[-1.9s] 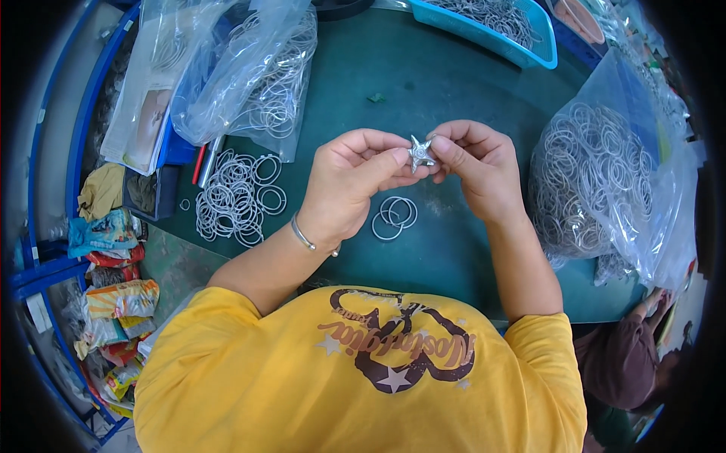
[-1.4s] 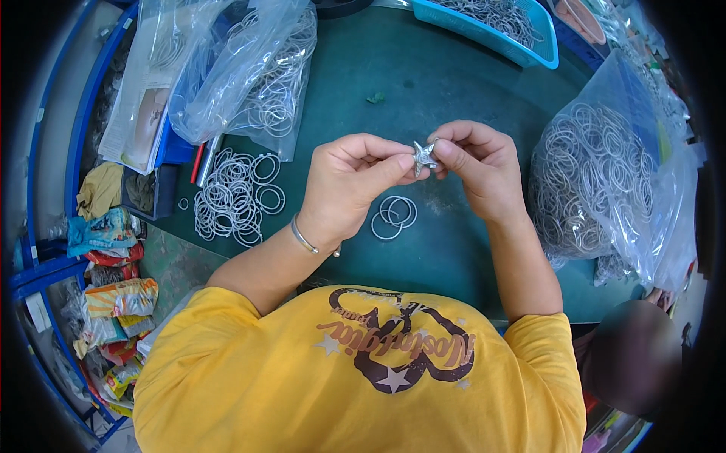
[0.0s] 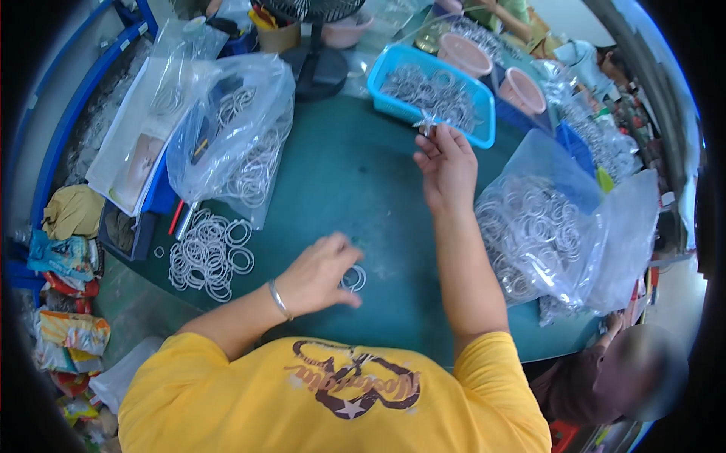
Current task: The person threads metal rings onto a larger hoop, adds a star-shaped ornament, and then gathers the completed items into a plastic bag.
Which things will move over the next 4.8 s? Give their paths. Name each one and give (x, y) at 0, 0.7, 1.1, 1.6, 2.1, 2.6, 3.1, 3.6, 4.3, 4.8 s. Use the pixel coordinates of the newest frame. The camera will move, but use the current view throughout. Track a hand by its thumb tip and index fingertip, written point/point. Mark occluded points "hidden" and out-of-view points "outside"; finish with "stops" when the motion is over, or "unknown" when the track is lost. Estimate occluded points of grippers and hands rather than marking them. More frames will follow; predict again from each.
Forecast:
silver star ornament: (427, 122) (481, 69) hidden hidden hidden hidden hidden hidden hidden hidden
small set of silver hoops: (352, 279) (343, 259) (338, 248) (335, 253) hidden hidden hidden hidden hidden (334, 255)
left hand: (352, 294)/(360, 258) (337, 260)/(347, 253) (321, 237)/(337, 223) (323, 244)/(330, 229) (350, 260)/(365, 258) (332, 271)/(346, 266) (331, 272)/(342, 265) (331, 271)/(339, 272) (331, 275)/(340, 275) (324, 254)/(324, 234)
right hand: (444, 125)/(437, 127) (488, 67)/(487, 68) (513, 56)/(509, 60) (349, 245)/(354, 238) (371, 257)/(368, 240) (467, 52)/(488, 50) (484, 41)/(487, 38) (487, 29)/(487, 23) (479, 37)/(480, 30) (481, 59)/(486, 56)

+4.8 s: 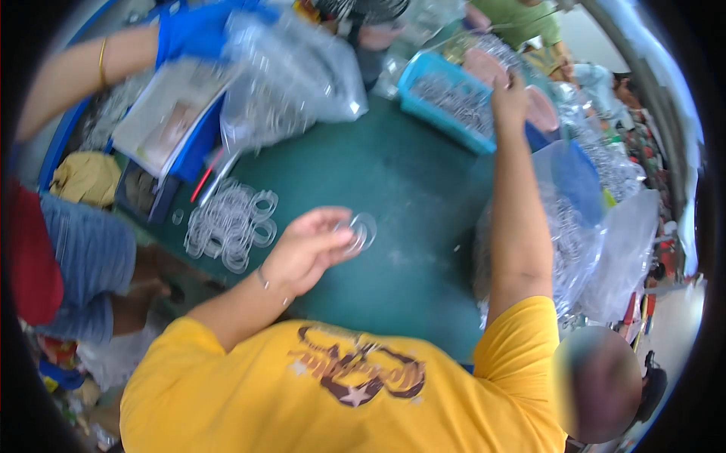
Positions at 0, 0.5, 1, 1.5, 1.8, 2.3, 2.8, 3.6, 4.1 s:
small set of silver hoops: (356, 233) (358, 234) (343, 247) (329, 248) (310, 246) (308, 249) (310, 252) (304, 251) (306, 243)
left hand: (346, 232)/(347, 214) (340, 231)/(345, 212) (337, 257)/(338, 227) (305, 249)/(312, 230) (283, 235)/(294, 223) (282, 238)/(292, 229) (288, 254)/(288, 239) (281, 254)/(278, 239) (286, 259)/(287, 232)
right hand: (502, 73)/(506, 71) (382, 225)/(385, 219) (358, 244)/(360, 233) (341, 248)/(342, 240) (324, 249)/(323, 241) (319, 250)/(322, 240) (328, 249)/(327, 244) (325, 264)/(326, 261) (319, 260)/(320, 245)

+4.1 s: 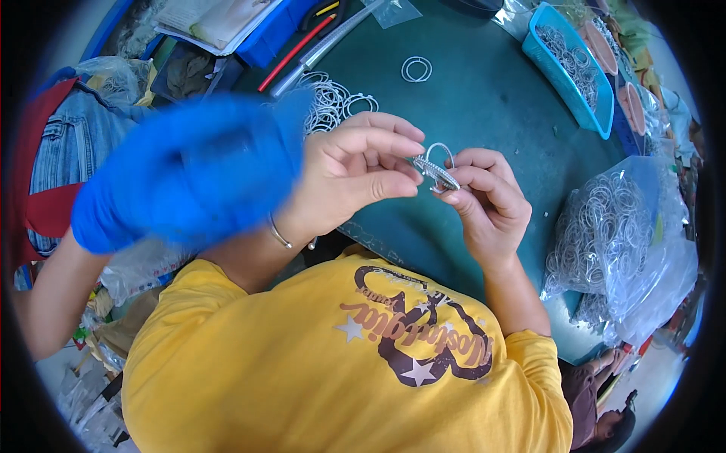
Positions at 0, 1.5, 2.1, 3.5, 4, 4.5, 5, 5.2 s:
silver double hoop: (416, 69) (444, 104) (494, 191) (512, 213) (590, 284) hidden hidden hidden
left hand: (406, 184)/(420, 149) (380, 116)/(376, 75) (465, 167)/(467, 163) (482, 193)/(485, 210) (520, 272)/(525, 265) outside (366, 252)/(343, 145) (256, 128)/(239, 105)
right hand: (440, 193)/(448, 174) (460, 96)/(452, 93) (490, 204)/(500, 183) (517, 213)/(523, 196) (586, 272)/(588, 265) (613, 272)/(626, 265) (438, 208)/(456, 132) (341, 182)/(303, 100)

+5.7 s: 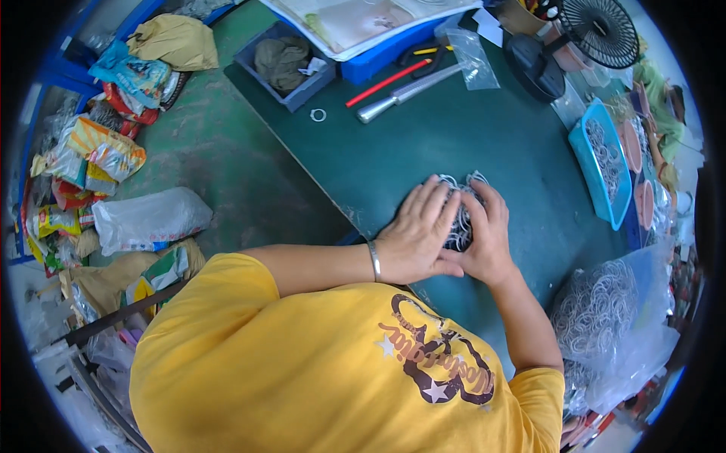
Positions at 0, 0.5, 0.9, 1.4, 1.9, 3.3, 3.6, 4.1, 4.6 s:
bunch of silver hoops: (456, 212) (468, 232) (468, 232) (468, 232) (468, 232) (468, 232) (473, 227) (494, 207) (481, 207)
left hand: (459, 270)/(456, 195) (334, 127)/(333, 107) (313, 129)/(310, 113) (304, 133)/(306, 127) (484, 211)/(493, 206) (434, 270)/(493, 213) (468, 267)/(502, 198) (507, 170)/(518, 179) (491, 176)/(513, 189)
right hand: (439, 243)/(462, 192) (488, 248)/(512, 228) (479, 239)/(489, 231) unknown

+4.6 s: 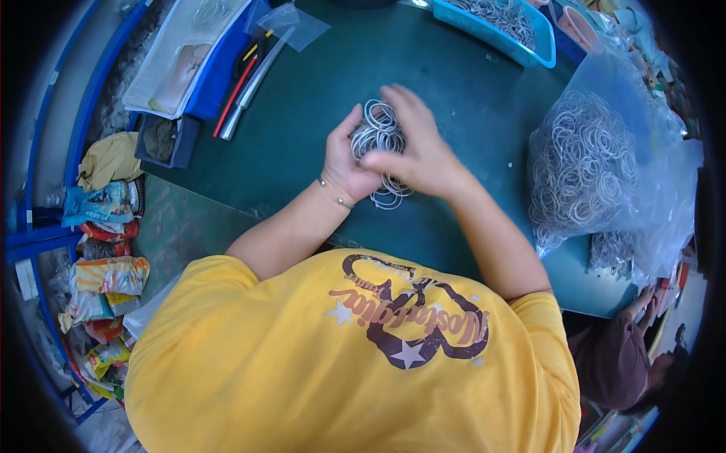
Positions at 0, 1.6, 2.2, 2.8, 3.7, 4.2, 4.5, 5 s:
bunch of silver hoops: (378, 137) (375, 121) (343, 110) (316, 92) (392, 132) (392, 124) (382, 134) (377, 136)
left hand: (358, 105)/(390, 101) (354, 95)/(375, 89) (335, 89)/(358, 75) (311, 77)/(331, 61) (367, 102)/(391, 96) (361, 101)/(383, 87) (363, 103)/(388, 99) (371, 101)/(396, 99)
right hand: (372, 146)/(395, 91) (372, 116)/(374, 104) (406, 148)/(426, 115) (354, 202)/(347, 168) (407, 102)/(410, 90) (457, 137)/(467, 133) (389, 114)/(393, 103) (377, 131)/(382, 102)

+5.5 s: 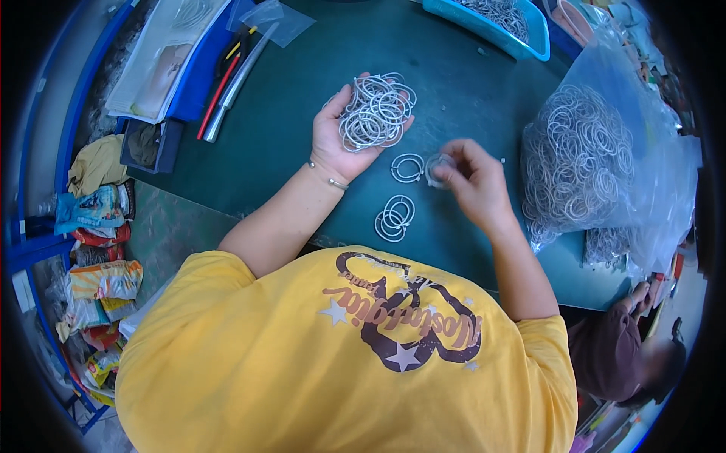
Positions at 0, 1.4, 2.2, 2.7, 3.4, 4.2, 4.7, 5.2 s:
bunch of silver hoops: (375, 112) (387, 129) (398, 119) (391, 113) (383, 114) stops
left hand: (349, 85)/(368, 74) (359, 99)/(386, 89) (381, 91)/(398, 79) (371, 90)/(400, 84) (356, 90)/(382, 81) unknown
right hand: (438, 170)/(446, 160) (394, 132)/(418, 89) (381, 129)/(415, 82) (368, 121)/(408, 69) unknown

